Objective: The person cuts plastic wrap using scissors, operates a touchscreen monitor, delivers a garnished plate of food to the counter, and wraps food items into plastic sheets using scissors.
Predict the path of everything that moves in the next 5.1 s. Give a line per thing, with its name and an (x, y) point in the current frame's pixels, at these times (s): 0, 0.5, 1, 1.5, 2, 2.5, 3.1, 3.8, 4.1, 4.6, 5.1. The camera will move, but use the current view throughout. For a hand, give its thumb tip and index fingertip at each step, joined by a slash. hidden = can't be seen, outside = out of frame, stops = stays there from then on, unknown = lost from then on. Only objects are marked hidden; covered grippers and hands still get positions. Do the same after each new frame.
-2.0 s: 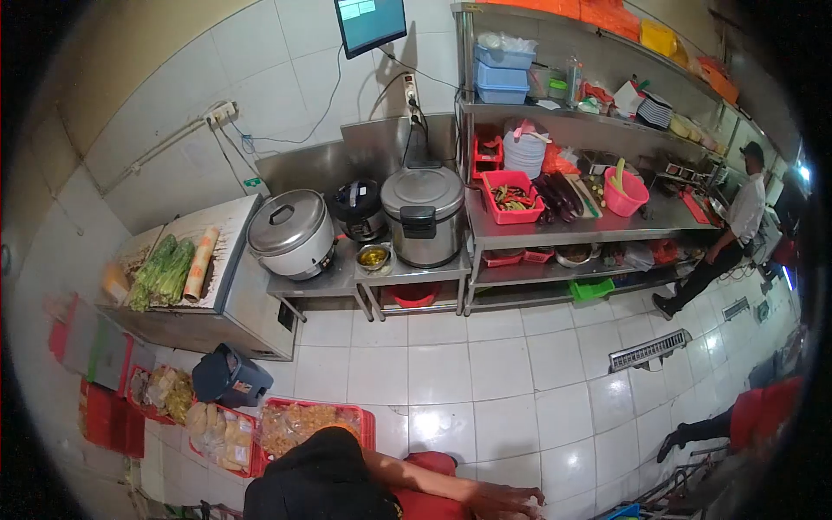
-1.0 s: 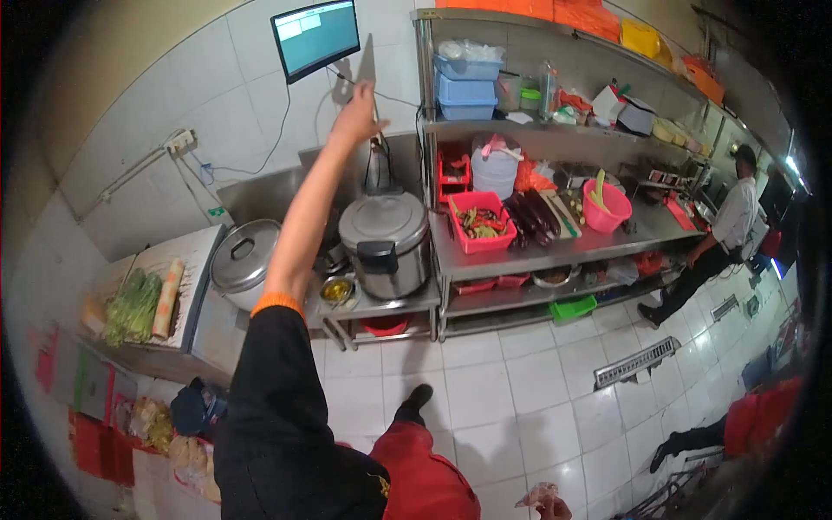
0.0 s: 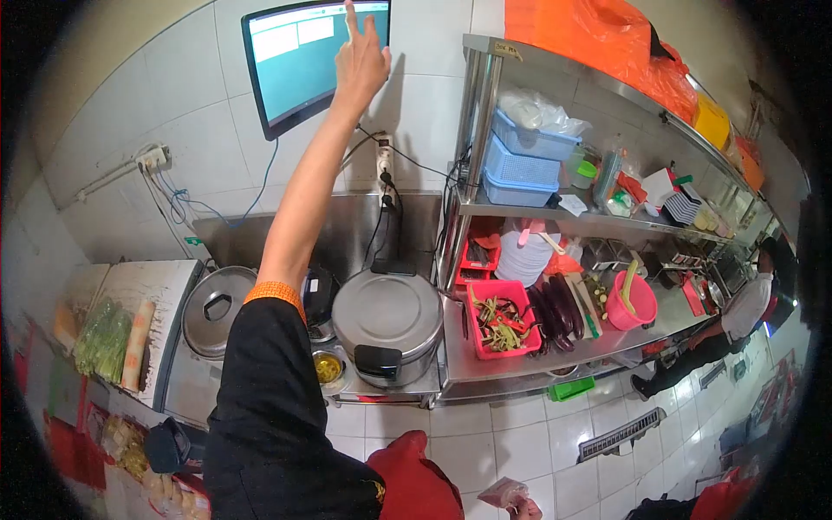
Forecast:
pack of clear plastic bags: (503, 494) (503, 494) (507, 501) (502, 503) (498, 502) outside outside hidden hidden hidden hidden
left hand: (388, 51)/(371, 25) (401, 50)/(381, 18) (368, 58)/(352, 30) (358, 60)/(347, 33) (367, 51)/(354, 25) (448, 98)/(445, 61) outside unknown
right hand: (522, 498)/(518, 494) (522, 498)/(520, 495) (527, 503)/(520, 501) (520, 503)/(515, 501) (513, 501)/(508, 501) outside outside unknown

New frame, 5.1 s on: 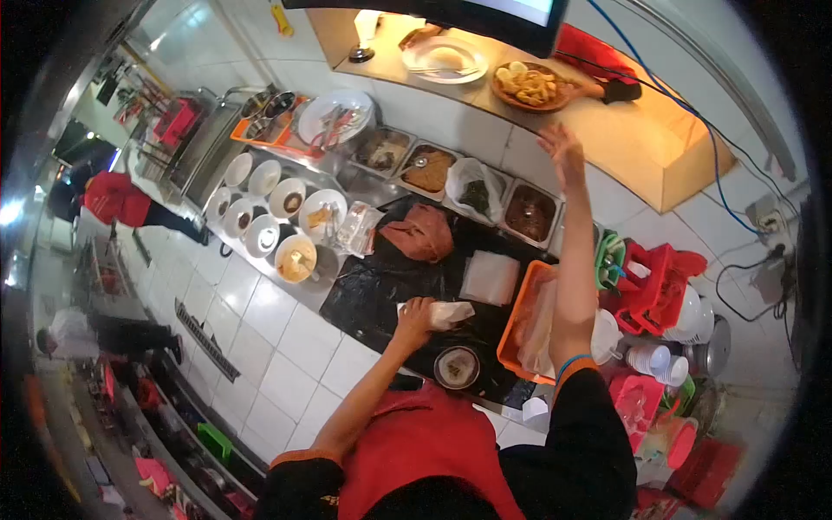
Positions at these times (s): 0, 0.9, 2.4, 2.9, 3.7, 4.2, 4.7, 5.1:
pack of clear plastic bags: (442, 313) (404, 340) hidden hidden hidden hidden hidden hidden
brown clay plate of fried food: (529, 86) (486, 109) (139, 415) (126, 434) (121, 422) (116, 420) (111, 421) (105, 420)
left hand: (429, 327)/(430, 301) (362, 384)/(348, 362) (137, 428)/(141, 423) (127, 449)/(132, 445) (122, 432)/(126, 432) (115, 427)/(121, 430) (110, 428)/(116, 431) (105, 428)/(111, 428)
right hand: (566, 126)/(554, 117) (462, 257)/(475, 234) (131, 405)/(132, 403) (113, 417)/(118, 420) (75, 419)/(75, 421) (77, 429)/(77, 432) (83, 433)/(84, 439) (82, 434)/(83, 438)

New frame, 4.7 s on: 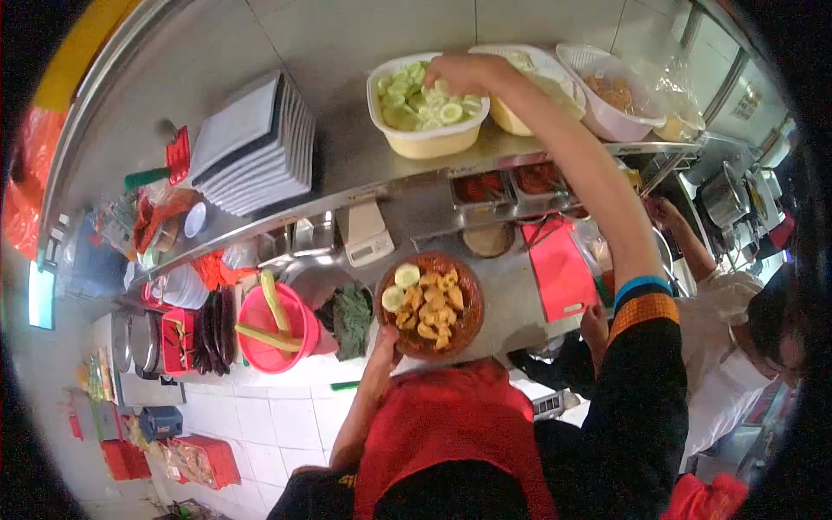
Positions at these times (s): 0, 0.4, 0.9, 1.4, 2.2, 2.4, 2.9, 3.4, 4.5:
brown clay plate of fried food: (429, 305) (446, 280) (457, 282) (461, 283) (467, 284) (468, 286) (460, 292) (441, 306) outside
cucumber slices: hidden hidden hidden hidden (479, 238) (479, 245) (474, 253) (455, 275) outside
left hand: (396, 322)/(397, 304) (404, 293)/(414, 283) (406, 278)/(420, 272) unknown
right hand: (454, 93)/(431, 86) (441, 102)/(429, 83) (415, 118)/(410, 93) unknown

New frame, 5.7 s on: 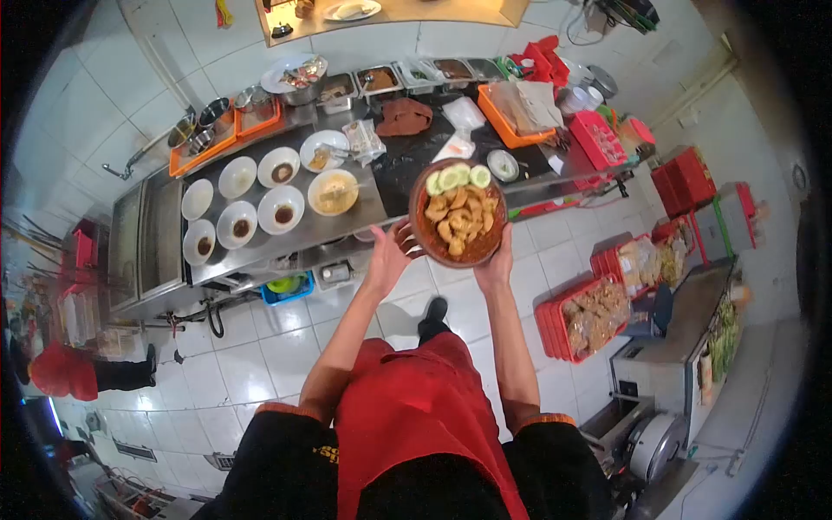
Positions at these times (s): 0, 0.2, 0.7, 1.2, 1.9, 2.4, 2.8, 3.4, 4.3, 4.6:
brown clay plate of fried food: (458, 212) (466, 118) (432, 19) outside hidden hidden hidden hidden hidden hidden
cucumber slices: (478, 175) (481, 91) (442, 5) hidden hidden hidden hidden hidden hidden hidden
black-handled scissors: hidden hidden hidden hidden (554, 111) (567, 119) (568, 117) (589, 102) (467, 89) (462, 84)
left hand: (373, 229)/(414, 222) (385, 208)/(394, 210) (404, 199)/(409, 202) (412, 156)/(419, 159) (439, 140)/(435, 142) (476, 152)/(460, 127) (472, 155)/(455, 131) (473, 142)/(452, 132) (476, 126)/(466, 131) (452, 125)/(453, 139)
right hand: (511, 226)/(487, 210) (511, 129)/(491, 120) (462, 17)/(450, 20) outside/(424, 0) (516, 177)/(513, 180) (565, 145)/(567, 139) (563, 143)/(562, 134) (581, 133)/(579, 131) (474, 120)/(472, 114) (464, 115)/(463, 110)

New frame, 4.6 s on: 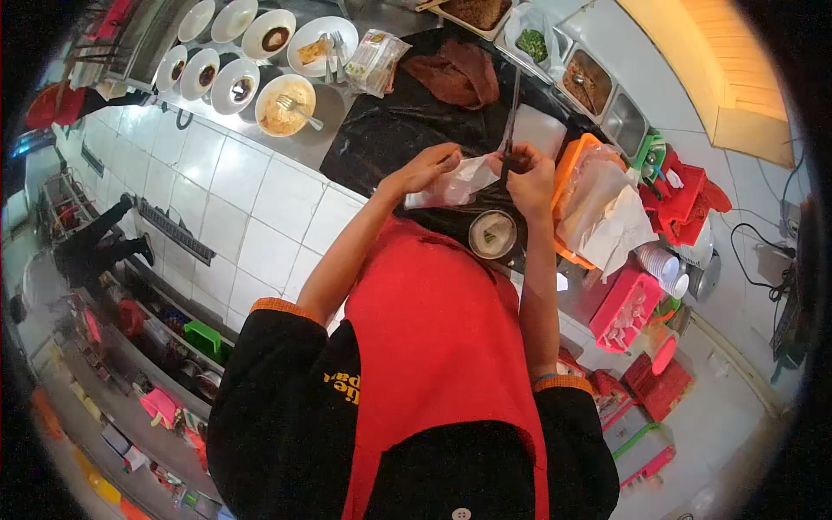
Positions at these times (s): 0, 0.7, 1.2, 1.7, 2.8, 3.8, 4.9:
pack of clear plastic bags: (442, 186) (351, 160) (412, 169) (429, 164) (430, 160) (399, 141) (361, 150)
black-handled scissors: (508, 136) (524, 133) (502, 127) (453, 136) (447, 138) (537, 116) (487, 145)
clear plastic sheet: (484, 170) (454, 141) (449, 120) stops
clear plastic sheet: hidden hidden hidden hidden hidden (482, 129) (472, 181)
left hand: (460, 156)/(457, 165) (352, 115)/(357, 137) (421, 128)/(410, 152) (435, 132)/(432, 146) (436, 155)/(437, 144) (422, 153)/(414, 128) (469, 189)/(458, 166)
right hand: (489, 161)/(500, 153) (511, 144)/(517, 146) (480, 161)/(488, 154) (450, 171)/(453, 157) (453, 171)/(460, 159) (549, 151)/(557, 133) (489, 175)/(499, 174)

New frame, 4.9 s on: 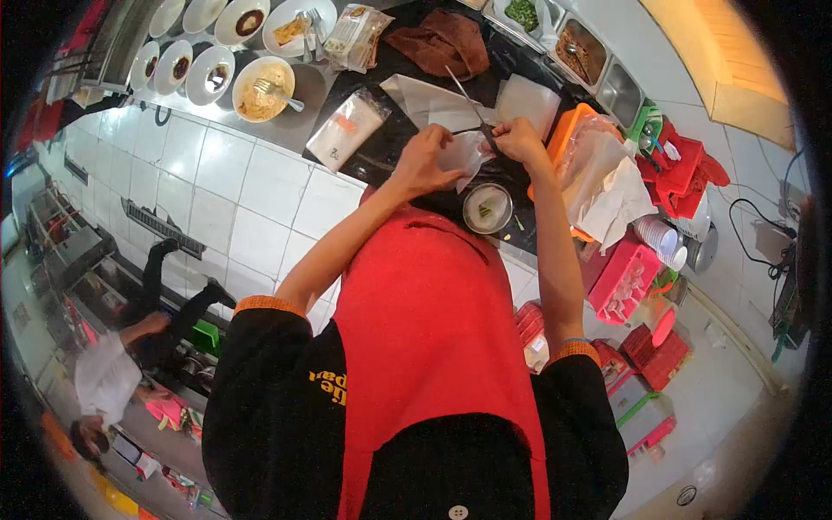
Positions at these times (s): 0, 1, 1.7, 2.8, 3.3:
black-handled scissors: (480, 117) (476, 129) (487, 93) (556, 95) (476, 123)
clear plastic sheet: (432, 101) (432, 101) (456, 103) (469, 99) (412, 118)
clear plastic sheet: (465, 155) (429, 165) stops
left hand: (462, 164)/(450, 140) (400, 161)/(394, 148) (414, 99)/(423, 86) (457, 114)/(447, 58) (383, 61)/(361, 36)
right hand: (482, 148)/(493, 146) (477, 145)/(485, 134) (494, 113)/(505, 105) (517, 121)/(522, 88) (448, 160)/(438, 134)

